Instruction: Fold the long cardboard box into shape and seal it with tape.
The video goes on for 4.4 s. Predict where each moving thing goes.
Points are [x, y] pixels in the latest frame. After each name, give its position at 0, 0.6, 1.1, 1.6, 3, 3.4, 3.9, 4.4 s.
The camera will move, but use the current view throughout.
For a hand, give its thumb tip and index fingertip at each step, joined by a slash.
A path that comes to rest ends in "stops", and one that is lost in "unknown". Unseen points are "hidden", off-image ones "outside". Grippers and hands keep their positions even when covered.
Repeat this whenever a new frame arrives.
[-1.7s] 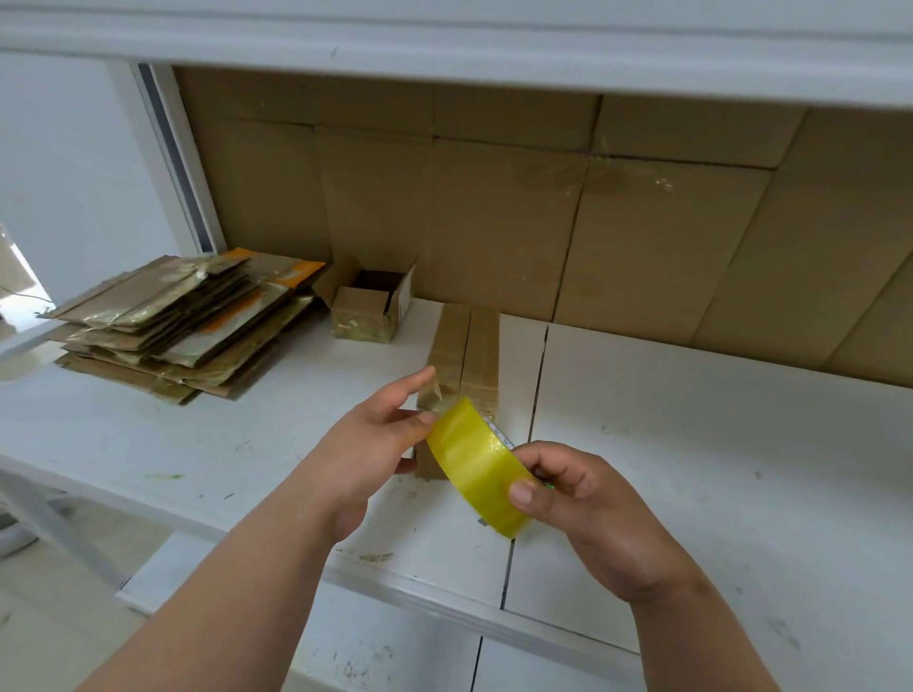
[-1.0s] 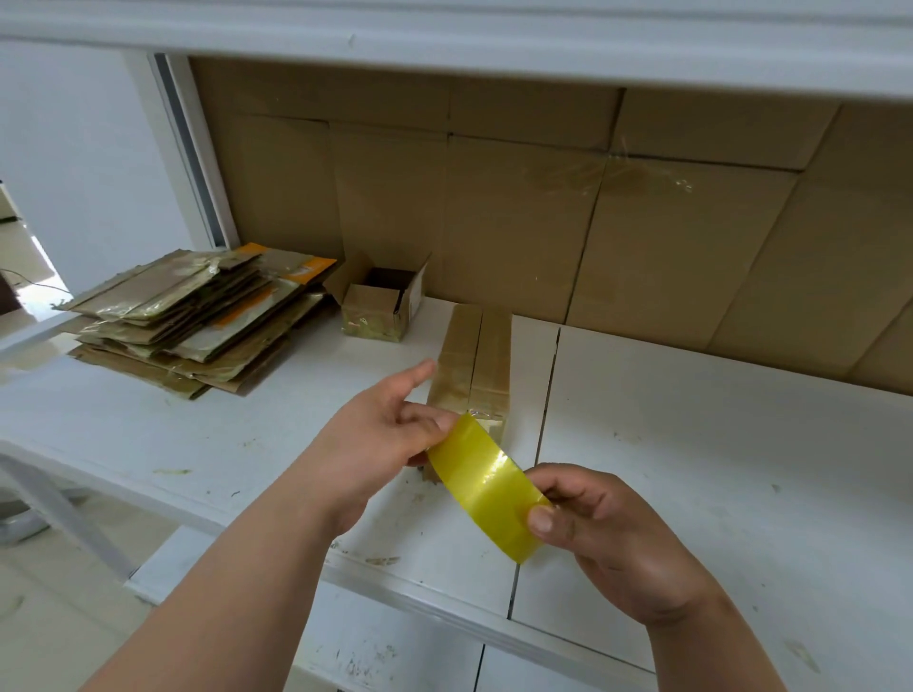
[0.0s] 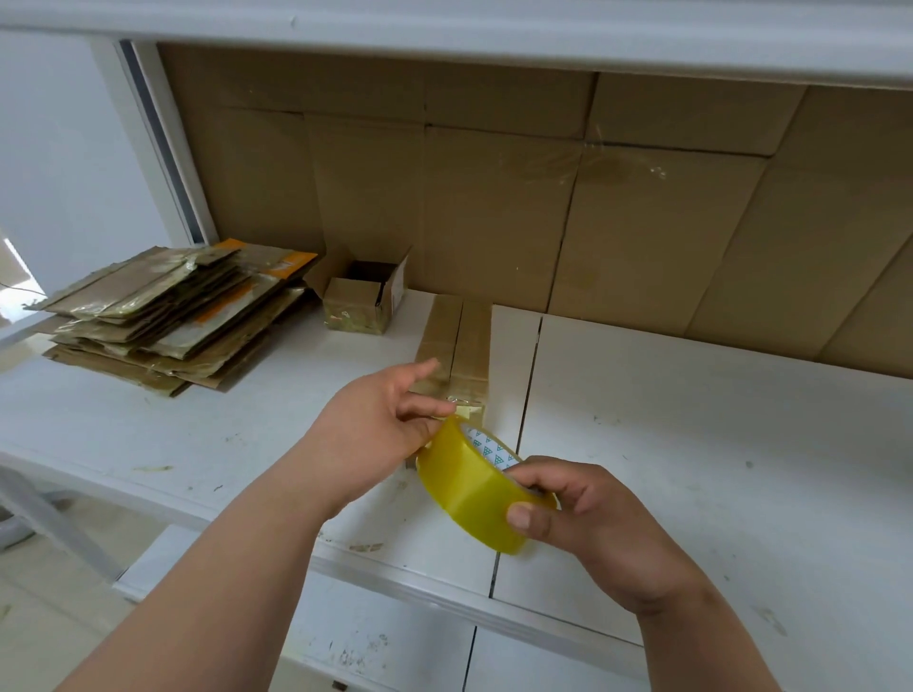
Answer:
yellow tape roll: [482, 484] [560, 481] [762, 538] [903, 563] [898, 556] stops
left hand: [435, 419]/[434, 353] [508, 415]/[515, 405] [677, 461]/[664, 479] [863, 524]/[872, 520] [892, 585]/[901, 584] [880, 600]/outside [879, 553]/[905, 575] [810, 520]/[789, 518]
right hand: [505, 511]/[486, 497] [627, 524]/[592, 501] [816, 587]/[803, 567] outside outside outside outside outside

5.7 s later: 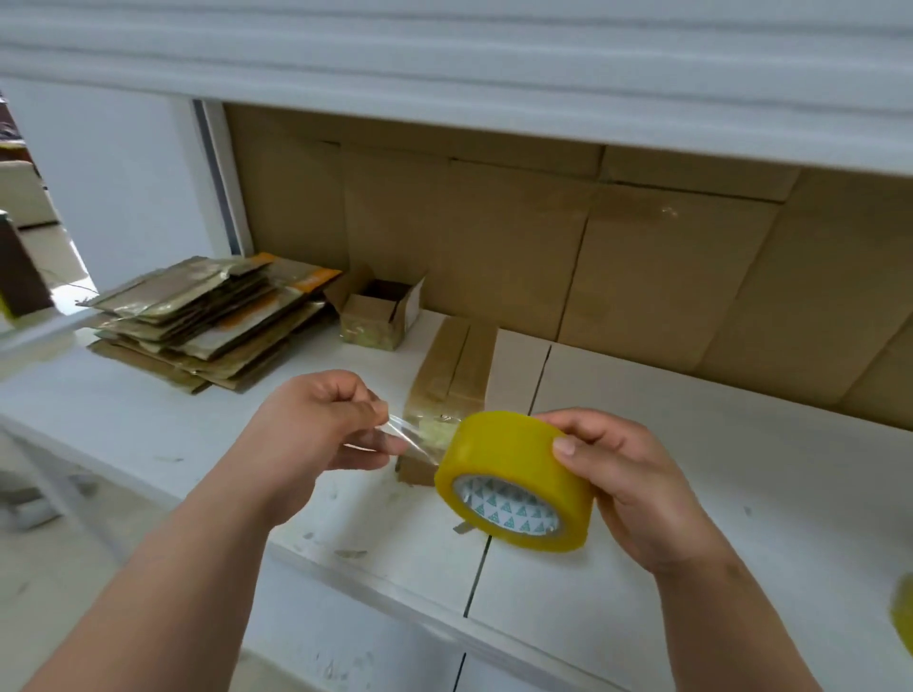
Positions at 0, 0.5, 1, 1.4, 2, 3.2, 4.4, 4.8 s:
yellow tape roll: [515, 479] [560, 434] [549, 450] [529, 457] [519, 463] [506, 468] [520, 460] [476, 438]
long cardboard box: [451, 385] [451, 385] [451, 385] [451, 385] [451, 385] [454, 391] [459, 391] [473, 367]
left hand: [375, 410]/[373, 423] [358, 386]/[359, 394] [368, 405]/[369, 409] [394, 434]/[386, 433] [384, 423]/[400, 411] [422, 414]/[439, 376] [437, 415]/[436, 386] [416, 389]/[437, 361]
right hand: [557, 445]/[523, 428] [547, 376]/[535, 384] [524, 388]/[524, 404] [498, 401]/[506, 413] [484, 405]/[488, 407] [467, 413]/[491, 410] [473, 411]/[497, 386] [453, 414]/[479, 404]

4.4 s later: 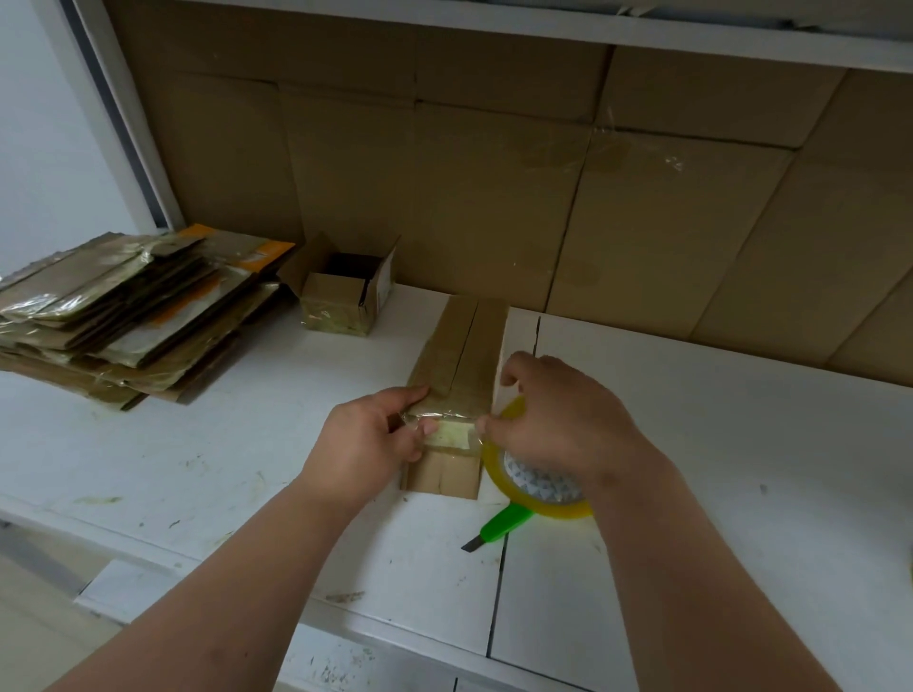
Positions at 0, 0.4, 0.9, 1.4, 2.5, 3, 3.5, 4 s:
yellow tape roll: [535, 469] [484, 452] [451, 465] [452, 476] [453, 503] stops
long cardboard box: [456, 392] [473, 361] [492, 368] [496, 376] [527, 375] stops
green utility knife: [502, 524] [502, 524] [502, 524] [502, 524] [502, 524] [593, 448] [494, 412] [465, 409]
left hand: [431, 421]/[426, 384] [403, 390]/[425, 354] [438, 368]/[422, 338] [437, 380]/[426, 351] [413, 417]/[425, 437] [429, 429]/[439, 435] [431, 426]/[441, 434] [432, 420]/[440, 429]
right hand: [477, 416]/[499, 381] [457, 428]/[483, 407] [454, 466]/[437, 448] [458, 475]/[438, 457] [542, 519]/[478, 488] [589, 457]/[592, 471] [500, 405]/[479, 406] [471, 390]/[482, 417]

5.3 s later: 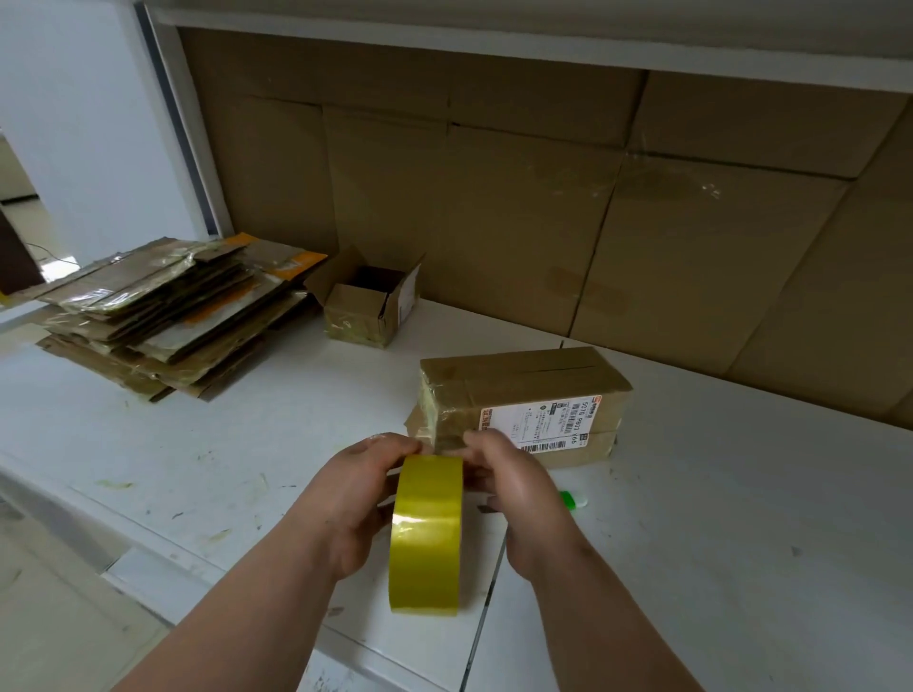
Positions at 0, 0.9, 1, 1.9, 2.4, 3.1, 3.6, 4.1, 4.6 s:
yellow tape roll: [427, 534] [431, 539] [439, 547] [449, 501] [447, 503] [469, 525] [458, 533] [460, 536] [454, 488]
long cardboard box: [522, 407] [525, 405] [522, 400] [501, 399] [499, 400] stops
left hand: [424, 447]/[434, 458] [451, 420]/[461, 379] [448, 423]/[459, 379] [414, 440]/[448, 412] [418, 432]/[456, 407] [390, 335]/[425, 363] [434, 430]/[462, 419] [435, 441]/[432, 455] [424, 418]/[427, 425]
right hand: [458, 438]/[435, 466] [452, 456]/[460, 460] [451, 461]/[461, 466] [473, 422]/[477, 434] [467, 425]/[478, 439] [470, 442]/[475, 448] [468, 452]/[466, 460] [449, 459]/[471, 420] [436, 497]/[463, 420]

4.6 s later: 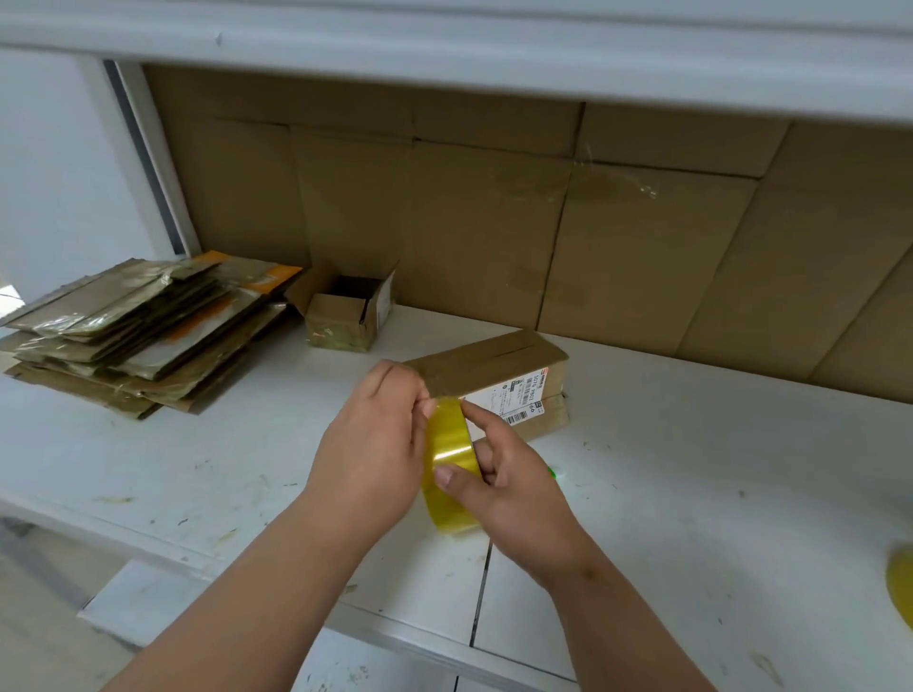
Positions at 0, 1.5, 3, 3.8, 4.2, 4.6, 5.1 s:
yellow tape roll: [451, 464] [611, 473] [640, 496] stops
long cardboard box: [488, 382] [486, 392] [369, 402] [306, 453] [368, 439] [386, 447] [394, 452]
left hand: [422, 400]/[425, 406] [497, 413]/[506, 388] [255, 371]/[271, 357] [228, 436]/[241, 424] [319, 462]/[325, 448] [355, 498]/[349, 458] [348, 491]/[349, 439]
right hand: [437, 469]/[454, 401] [574, 488]/[590, 415] [428, 424]/[475, 340] [278, 524]/[367, 417] [320, 510]/[393, 444] [387, 496]/[396, 476] [393, 491]/[391, 467]

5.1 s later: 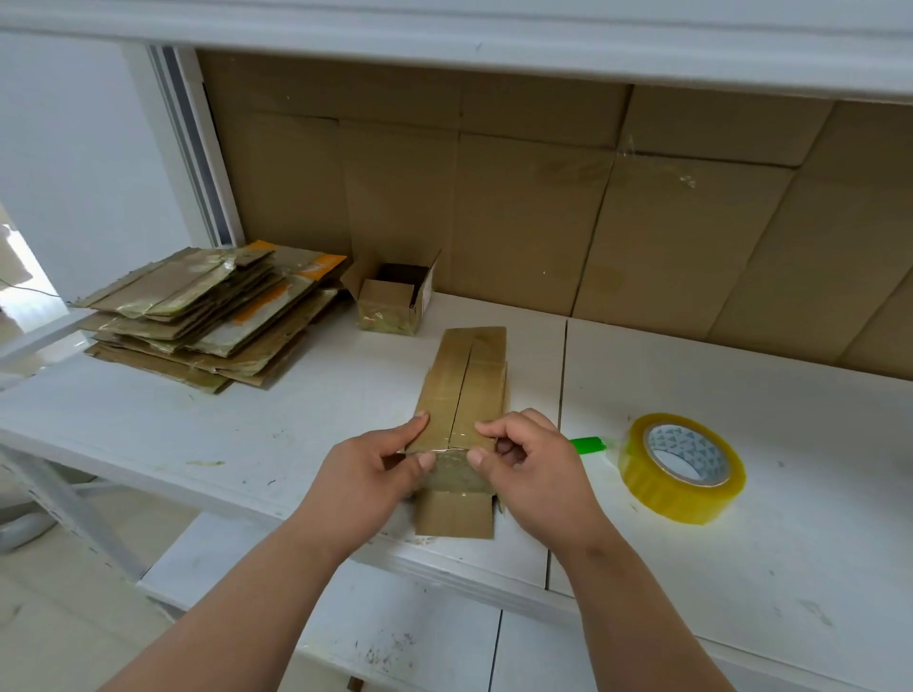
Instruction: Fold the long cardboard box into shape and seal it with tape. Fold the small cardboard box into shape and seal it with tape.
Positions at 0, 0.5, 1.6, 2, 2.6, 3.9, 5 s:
long cardboard box: [462, 421] [458, 420] [468, 358] [459, 340] [447, 301] stops
flattened taped cardboard box: [168, 281] [168, 281] [168, 281] [168, 281] [168, 281] [160, 281] [171, 253]
flattened brown cardboard box: hidden hidden hidden hidden hidden [113, 320] [182, 341]
left hand: [431, 451]/[427, 406] [414, 443]/[391, 414] [378, 379]/[394, 370] [404, 366]/[413, 355] [346, 347]/[354, 356] [76, 353]/[81, 342] [162, 395]/[171, 347]
right hand: [472, 451]/[469, 430] [472, 448]/[489, 388] [449, 397]/[511, 327] [447, 374]/[482, 330] [444, 350]/[481, 318] [163, 313]/[170, 297] [195, 290]/[201, 274]

